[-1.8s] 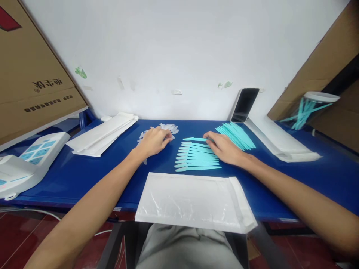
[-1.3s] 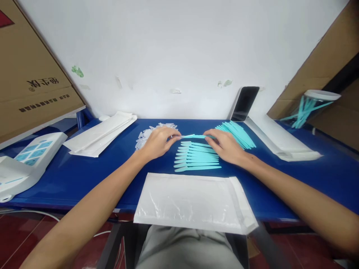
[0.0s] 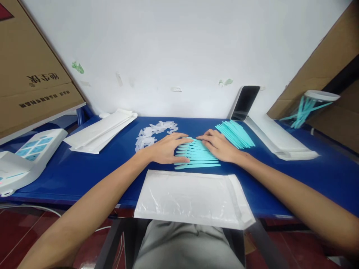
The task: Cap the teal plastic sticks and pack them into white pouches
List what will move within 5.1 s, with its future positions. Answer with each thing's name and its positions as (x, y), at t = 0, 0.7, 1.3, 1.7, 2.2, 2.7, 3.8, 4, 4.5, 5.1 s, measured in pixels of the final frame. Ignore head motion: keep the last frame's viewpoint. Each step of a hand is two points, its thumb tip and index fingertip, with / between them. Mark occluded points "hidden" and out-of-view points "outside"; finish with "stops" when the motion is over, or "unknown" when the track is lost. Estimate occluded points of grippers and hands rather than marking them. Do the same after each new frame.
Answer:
bunch of capped teal sticks: (196, 154) (194, 155) (193, 154) (193, 151) (193, 151) (192, 151) (191, 151) (191, 150) (190, 149) (194, 148)
left hand: (189, 162)/(194, 141) (178, 135)/(179, 139) (188, 174)/(195, 139) (191, 168)/(192, 137) (192, 163)/(190, 145) (185, 163)/(189, 144) (184, 161)/(185, 144) (184, 160)/(185, 146) (186, 156)/(185, 148) (190, 153)/(189, 148)
right hand: (203, 140)/(195, 139) (195, 170)/(190, 140) (196, 169)/(190, 139) (195, 161)/(192, 141) (196, 158)/(191, 145) (196, 157)/(192, 147) (194, 156)/(189, 144) (194, 157)/(190, 149) (195, 154)/(191, 151) (196, 152)/(192, 149)

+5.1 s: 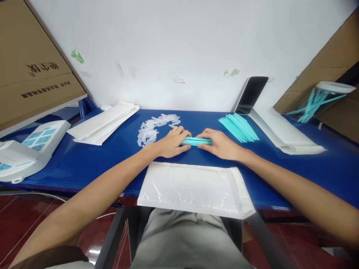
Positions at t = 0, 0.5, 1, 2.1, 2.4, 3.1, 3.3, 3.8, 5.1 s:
white padded pouch: (195, 189) (195, 189) (195, 189) (195, 189) (195, 189) (198, 146) (189, 116) (167, 121) (190, 114)
bunch of capped teal sticks: (196, 141) (195, 142) (197, 142) (200, 140) (213, 128) (228, 119) (231, 116) (210, 122) hidden
left hand: (191, 146)/(190, 141) (193, 146)/(189, 144) (192, 142)/(190, 140) (202, 130)/(210, 129) (210, 143)/(215, 126) (213, 168)/(220, 126) (198, 127)/(202, 93) (175, 133)/(181, 110) (203, 116)/(190, 93)
right hand: (198, 145)/(194, 141) (197, 147)/(199, 146) (202, 148)/(200, 144) (192, 145)/(193, 144) (199, 130)/(207, 138) unknown

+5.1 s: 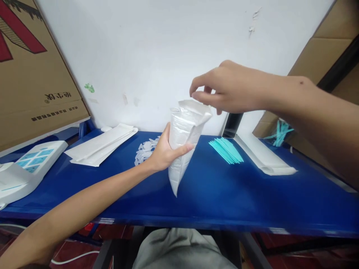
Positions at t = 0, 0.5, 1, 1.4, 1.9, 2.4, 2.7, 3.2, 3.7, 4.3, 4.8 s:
white padded pouch: (184, 143) (199, 142) (257, 120) (287, 108) (271, 136) (261, 153) stops
white padded pouch: (104, 143) (104, 143) (104, 143) (104, 143) (104, 143) (104, 143) (104, 143) (104, 143) (100, 145) (129, 115) (193, 200)
left hand: (194, 145)/(184, 125) (185, 141)/(191, 132) (173, 160)/(174, 161) (175, 160)/(174, 162) (174, 160)/(172, 161) (173, 160)/(171, 161) (173, 158)/(171, 160) (138, 135)/(133, 129) (121, 135)/(120, 133) (128, 120)/(131, 108) (209, 240)/(197, 211)
right hand: (188, 92)/(193, 97) (203, 129)/(216, 132) unknown

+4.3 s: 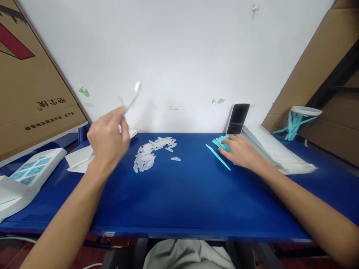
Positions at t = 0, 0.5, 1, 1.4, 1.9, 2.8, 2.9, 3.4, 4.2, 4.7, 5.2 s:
white padded pouch: (121, 116) (199, 208) (196, 208) stops
small bunch of teal sticks: (220, 153) (218, 153) (212, 147) (206, 152) (194, 163) (195, 160) (195, 160) (195, 160) (195, 160) (194, 161) (194, 162)
left hand: (122, 122)/(125, 108) (222, 258)/(205, 220) (174, 150)/(169, 160) (176, 157)/(179, 155) (172, 155)/(173, 153) (190, 180)/(195, 165) (190, 181)/(195, 164) (191, 182)/(197, 168) (185, 168)/(187, 164) (184, 168)/(189, 166) (183, 165)/(184, 166)
right hand: (219, 147)/(222, 145) (215, 151)/(217, 149) (211, 154)/(208, 153) (208, 158)/(203, 154) (203, 168)/(191, 164) (204, 167)/(195, 164) (204, 167)/(195, 164) (203, 168)/(195, 165) (204, 165)/(195, 165) (201, 171)/(193, 169) (202, 170)/(195, 171)

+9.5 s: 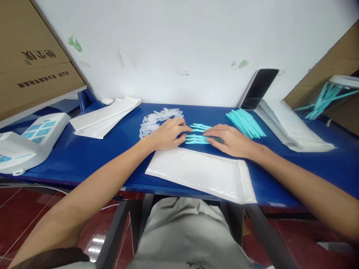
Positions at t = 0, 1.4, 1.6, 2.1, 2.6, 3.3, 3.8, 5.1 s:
left hand: (186, 134)/(192, 132) (189, 137)/(193, 135) (189, 137)/(193, 133) (189, 138)/(193, 133) (189, 138)/(193, 133) (185, 124)/(186, 126) (171, 122)/(173, 118) (163, 113)/(163, 116)
right hand: (207, 140)/(201, 138) (207, 140)/(200, 137) (207, 141)/(200, 138) (209, 134)/(203, 127) (205, 140)/(197, 135) (208, 141)/(198, 142) (206, 141)/(197, 138) (212, 131)/(208, 123)

